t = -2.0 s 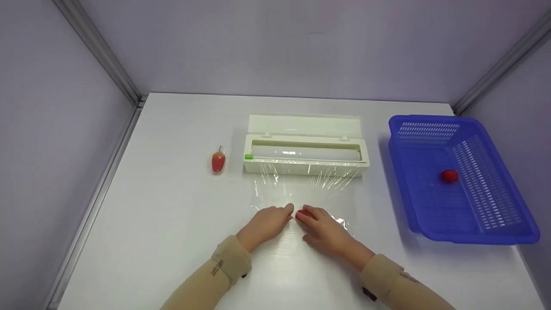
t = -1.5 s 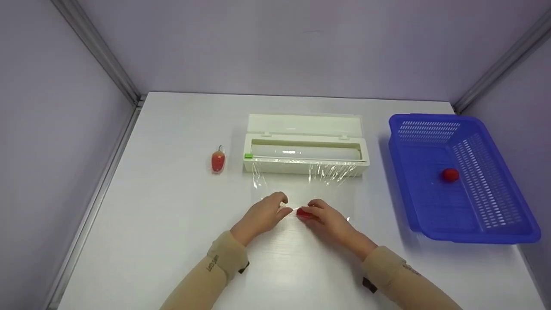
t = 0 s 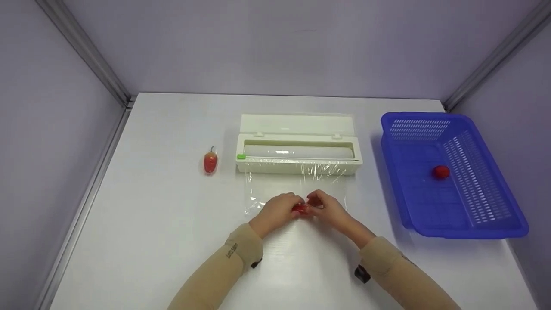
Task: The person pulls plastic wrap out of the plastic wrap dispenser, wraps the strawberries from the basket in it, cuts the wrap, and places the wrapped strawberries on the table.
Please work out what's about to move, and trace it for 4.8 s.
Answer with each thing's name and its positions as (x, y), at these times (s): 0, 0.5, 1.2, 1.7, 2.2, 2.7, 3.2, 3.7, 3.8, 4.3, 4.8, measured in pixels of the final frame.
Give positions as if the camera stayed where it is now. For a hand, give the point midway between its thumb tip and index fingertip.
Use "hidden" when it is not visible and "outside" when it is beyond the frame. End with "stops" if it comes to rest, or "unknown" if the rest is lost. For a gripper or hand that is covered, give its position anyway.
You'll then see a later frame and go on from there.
red and yellow strawberry: (300, 208) (303, 209) (305, 208) (304, 204) (305, 203) (302, 202) (301, 200) (299, 198) (299, 198) (299, 197) (299, 193)
left hand: (303, 208) (303, 207) (303, 205) (302, 200) (302, 197) (303, 197) (289, 194) (265, 202) (261, 200) (251, 187) (253, 181)
right hand: (307, 202) (337, 220) (347, 198) (345, 195) (326, 200) (309, 200) (308, 198) (305, 197) (305, 197) (304, 195) (304, 192)

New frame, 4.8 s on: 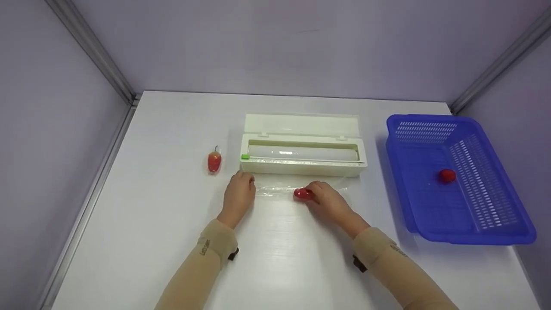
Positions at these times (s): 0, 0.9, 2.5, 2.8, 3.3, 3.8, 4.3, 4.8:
red and yellow strawberry: (303, 195) (305, 187) (306, 184) (305, 183) (304, 183) (300, 182) stops
left hand: (257, 182) (301, 185) (303, 182) (304, 181) (303, 181) (300, 181) (269, 185) (259, 179)
right hand: (308, 193) (312, 185) (339, 180) (346, 187) (314, 181) (306, 180) stops

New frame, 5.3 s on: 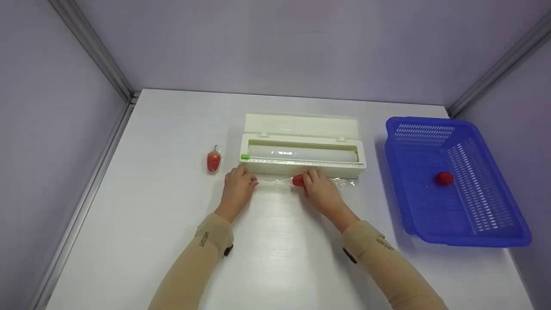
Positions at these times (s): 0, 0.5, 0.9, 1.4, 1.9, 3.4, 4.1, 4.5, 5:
clear plastic wrap sheet: (297, 179) (298, 177) (296, 176) (292, 176) (281, 171) stops
green sliding cutter: (245, 157) (245, 157) (245, 157) (245, 157) (245, 157) hidden hidden hidden (364, 165)
left hand: (257, 180) (253, 174) (250, 157) stops
right hand: (306, 178) (306, 177) (305, 177) (303, 177) (281, 163) (291, 161) (338, 162) (353, 163) (363, 162)

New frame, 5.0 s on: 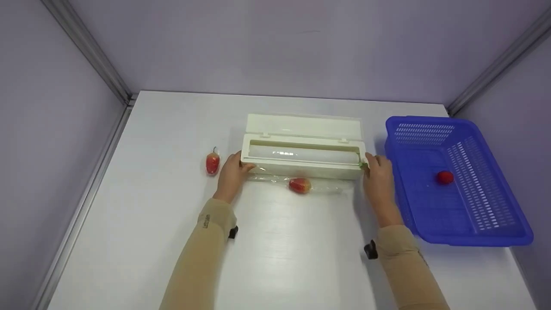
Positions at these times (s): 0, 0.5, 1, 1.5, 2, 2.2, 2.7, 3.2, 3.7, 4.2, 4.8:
red and yellow strawberry: (300, 185) (300, 185) (296, 183) (294, 183) (299, 202) (300, 207) (299, 201) (297, 197) (298, 189) (295, 192) (305, 193)
clear plastic wrap sheet: (298, 183) (298, 183) (294, 181) (292, 180) (295, 196) (296, 200) (297, 198) (295, 195) (297, 189) (296, 190) (309, 188)
left hand: (253, 157) (253, 157) (253, 158) (250, 169) (287, 197) (296, 206) (293, 198) (285, 191) (289, 186) (300, 191) (303, 195)
right hand: (363, 162) (302, 197) (300, 183) (299, 180) (300, 199) (301, 203) (302, 197) (302, 194) (300, 188) (303, 187) (316, 189)

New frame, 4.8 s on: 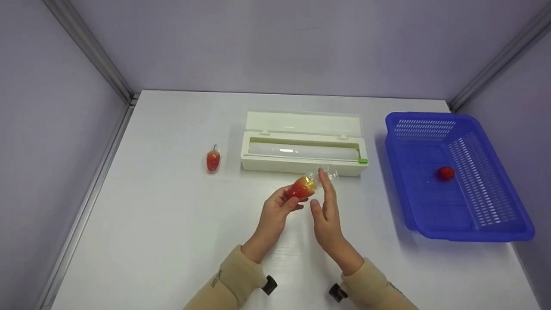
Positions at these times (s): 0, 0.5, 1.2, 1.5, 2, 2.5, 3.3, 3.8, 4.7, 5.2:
red and yellow strawberry: (302, 188) (302, 196) (292, 200) (287, 198) (274, 206) (271, 208) (235, 192) (221, 181) stops
clear plastic wrap sheet: (307, 183) (302, 194) (292, 198) (287, 198) (274, 205) (271, 207) (235, 192) (221, 181) stops
left hand: (302, 191) (301, 197) (288, 198) (281, 197) (270, 205) (268, 202) (236, 191) (221, 181) stops
right hand: (314, 185) (307, 192) (297, 192) (293, 193) (279, 199) (274, 202) (240, 184) (227, 175) stops

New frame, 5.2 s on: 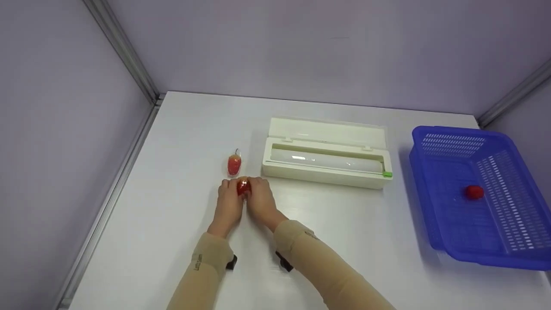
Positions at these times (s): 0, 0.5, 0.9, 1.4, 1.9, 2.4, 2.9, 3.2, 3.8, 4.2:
left hand: (243, 185) (244, 183) (249, 179) (272, 172) (293, 157) (295, 155) (295, 151) (289, 150) (286, 145) unknown
right hand: (249, 183) (255, 183) (278, 190) (347, 190) (363, 167) (362, 163) (364, 159) (367, 158) (373, 151) unknown

